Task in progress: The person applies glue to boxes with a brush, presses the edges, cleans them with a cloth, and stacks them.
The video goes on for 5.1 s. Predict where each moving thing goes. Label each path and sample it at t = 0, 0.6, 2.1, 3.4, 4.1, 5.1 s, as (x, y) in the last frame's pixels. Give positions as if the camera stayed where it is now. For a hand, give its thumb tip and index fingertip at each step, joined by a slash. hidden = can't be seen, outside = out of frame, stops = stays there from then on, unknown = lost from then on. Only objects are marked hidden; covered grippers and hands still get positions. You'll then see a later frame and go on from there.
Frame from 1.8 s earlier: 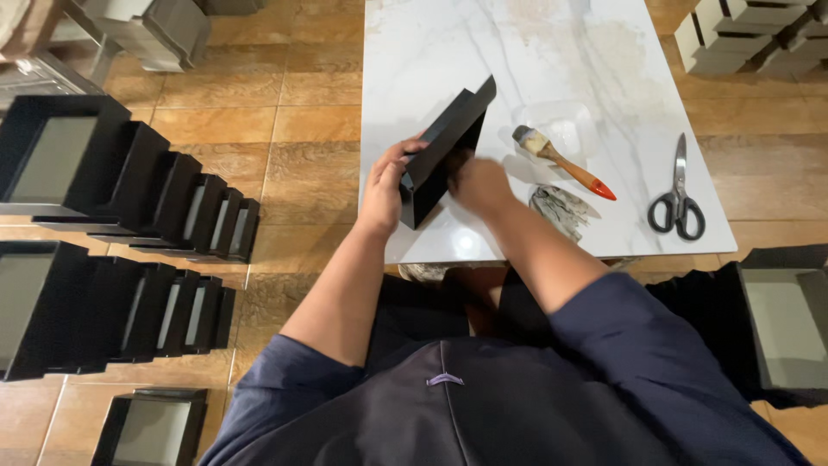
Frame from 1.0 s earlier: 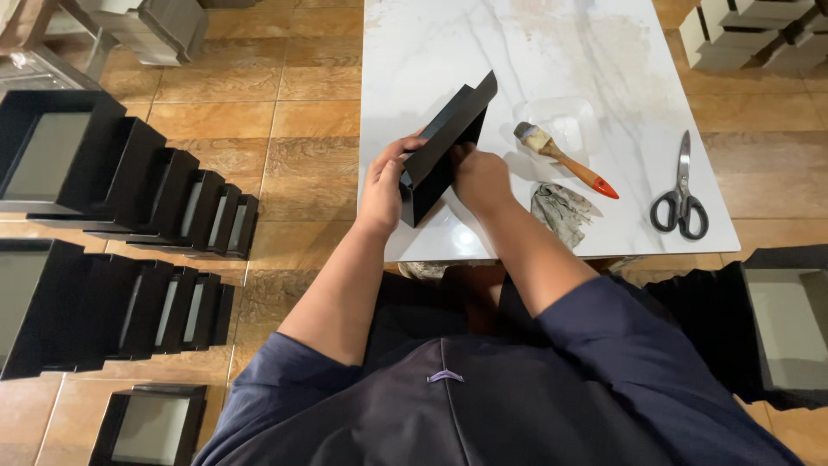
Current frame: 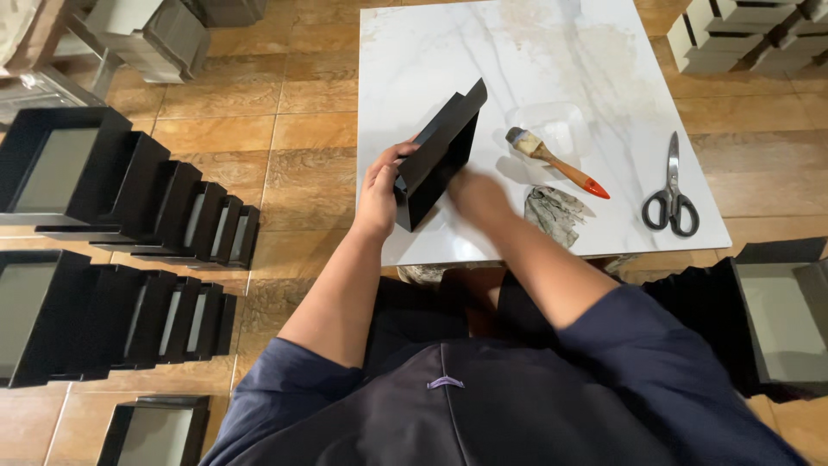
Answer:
black cardboard box: (439, 155) (435, 157) (423, 163) (437, 159) stops
crumpled gray cloth: (556, 214) (556, 214) (556, 214) hidden (429, 234) (476, 207)
left hand: (396, 165)/(419, 150) (393, 168)/(416, 151) (380, 191)/(401, 176) (396, 169)/(418, 152) stops
right hand: (455, 189)/(463, 189) (450, 185)/(454, 181) (500, 219)/(499, 205) (447, 189)/(455, 177) (431, 237)/(426, 237) (449, 202)/(454, 188)

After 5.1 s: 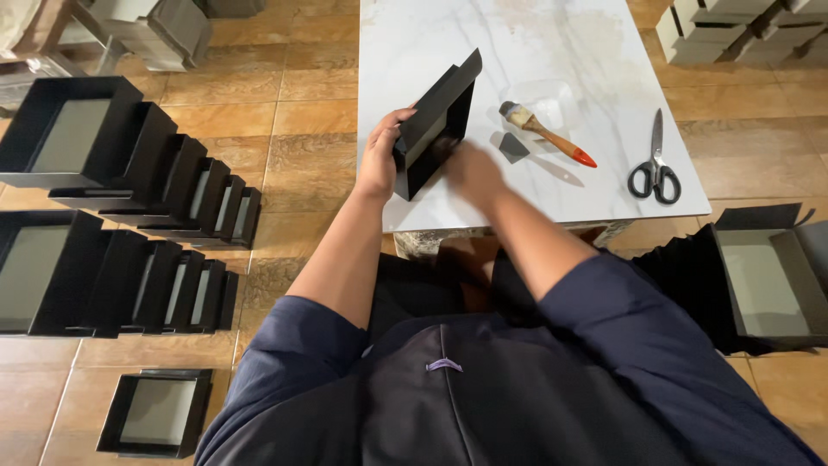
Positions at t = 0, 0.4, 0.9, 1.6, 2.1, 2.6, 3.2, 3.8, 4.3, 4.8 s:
black cardboard box: (435, 127) (394, 119) (415, 177) (423, 163) (426, 162) (422, 166) stops
wooden brush with orange tip: (549, 135) (549, 135) (549, 135) (549, 135) (607, 69) (577, 78) (601, 114) (658, 104) (584, 99) (633, 105)
crumpled gray cloth: (474, 175) (491, 165) (509, 173) stops
left hand: (397, 130)/(417, 113) (348, 142)/(353, 123) (363, 234)/(374, 209) (400, 193)/(368, 163) (399, 199)/(374, 165) (393, 206)/(371, 173) (399, 203)/(375, 170) (394, 207)/(371, 173) (390, 211)/(370, 176) (397, 206)/(373, 175)
right hand: (448, 175)/(453, 162) (489, 177)/(486, 174) (449, 121)/(435, 116) (542, 145)/(558, 113) (621, 89)/(633, 93) (556, 97)/(555, 93) (570, 136)/(570, 133) (655, 102)/(656, 92) (577, 96)/(583, 96) (648, 97)/(648, 93)

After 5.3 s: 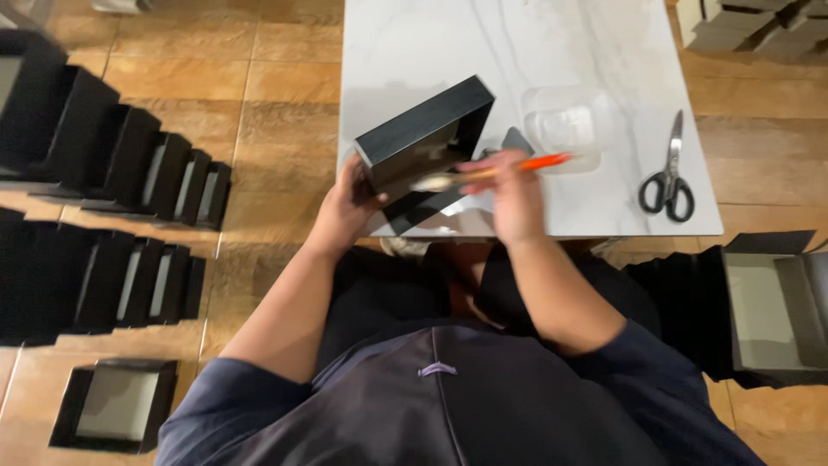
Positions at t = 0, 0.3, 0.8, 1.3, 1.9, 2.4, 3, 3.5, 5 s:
wooden brush with orange tip: (492, 171) (437, 188) (429, 182) (439, 171) (453, 170) (425, 211) (449, 170) (433, 195) (462, 149)
right hand: (500, 156)/(483, 169) (427, 180)/(420, 188) (421, 173)/(418, 184) (436, 162)/(426, 170) (441, 168)/(441, 164) (410, 218)/(409, 209) (438, 175)/(433, 163) (415, 198)/(418, 188) (453, 150)/(452, 146)

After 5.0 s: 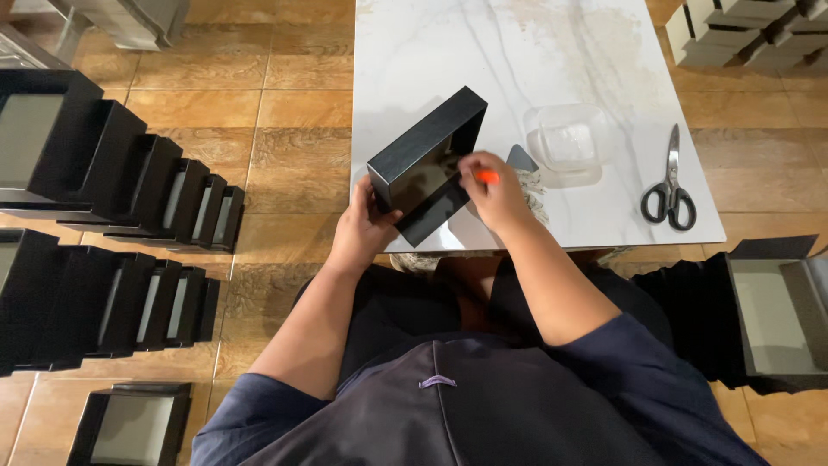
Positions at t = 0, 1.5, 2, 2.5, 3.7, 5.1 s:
black cardboard box: (427, 164) (427, 167) (427, 168) (431, 171) (432, 172) (421, 198)
wooden brush with orange tip: (471, 170) (443, 195) (442, 191) (451, 181) (464, 217) (580, 169)
left hand: (403, 216)/(377, 179) (399, 219)/(379, 179) (398, 219)/(379, 182) (403, 220)/(386, 183) (400, 221)/(381, 184) (420, 275)/(417, 265)
right hand: (462, 170)/(461, 167) (430, 197)/(417, 203) (437, 189)/(422, 198) (441, 179)/(432, 183) (456, 222)/(461, 231) (586, 178)/(574, 184)

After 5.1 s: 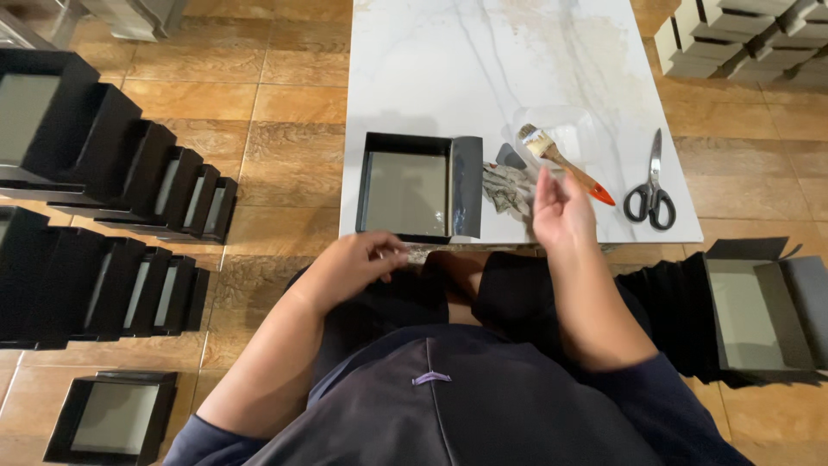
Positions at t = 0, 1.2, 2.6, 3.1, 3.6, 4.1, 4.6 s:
crumpled gray cloth: (508, 192) (490, 203) (444, 186) (443, 143) (446, 223) (445, 155) (446, 188)
left hand: (409, 260)/(406, 252) (434, 200)/(420, 201) (447, 208)/(414, 199) (448, 211)/(415, 205) (447, 210)/(415, 201) (417, 218)/(420, 172) (422, 221)/(420, 173)
right hand: (571, 174)/(560, 180) (496, 199)/(489, 192) (456, 186)/(450, 189) (445, 144)/(445, 145) (455, 222)/(455, 232) (446, 155)/(443, 160) (454, 191)/(447, 193)

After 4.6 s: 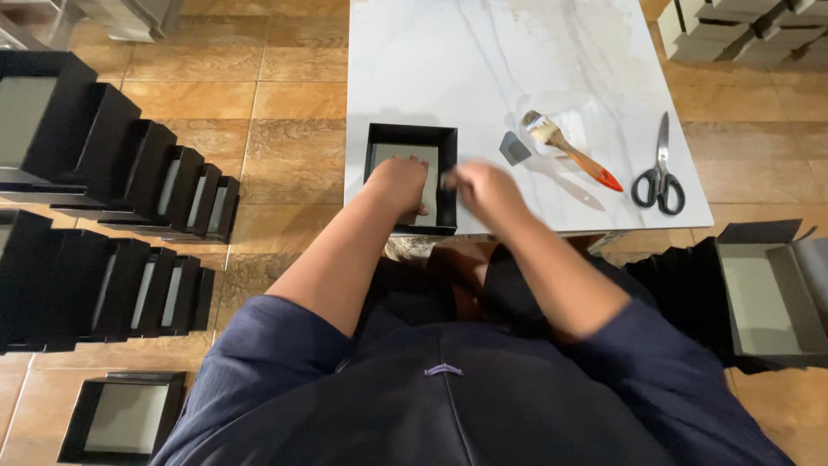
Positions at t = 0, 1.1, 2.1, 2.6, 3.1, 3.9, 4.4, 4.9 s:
crumpled gray cloth: (449, 180) (450, 178) (451, 210) (450, 203) (449, 134) hidden hidden (450, 222)
left hand: (425, 214)/(422, 166) (424, 209)/(418, 166) (423, 217)/(411, 192) (426, 213)/(416, 177) (422, 216)/(408, 188) (424, 213)/(407, 187) (426, 216)/(414, 181) (428, 215)/(418, 168)
right hand: (457, 183)/(450, 185) (457, 177)/(451, 180) (458, 214)/(451, 217) (461, 208)/(454, 212) (451, 132)/(446, 139) (454, 148)/(447, 153) (456, 165)/(452, 173) (456, 224)/(451, 225)

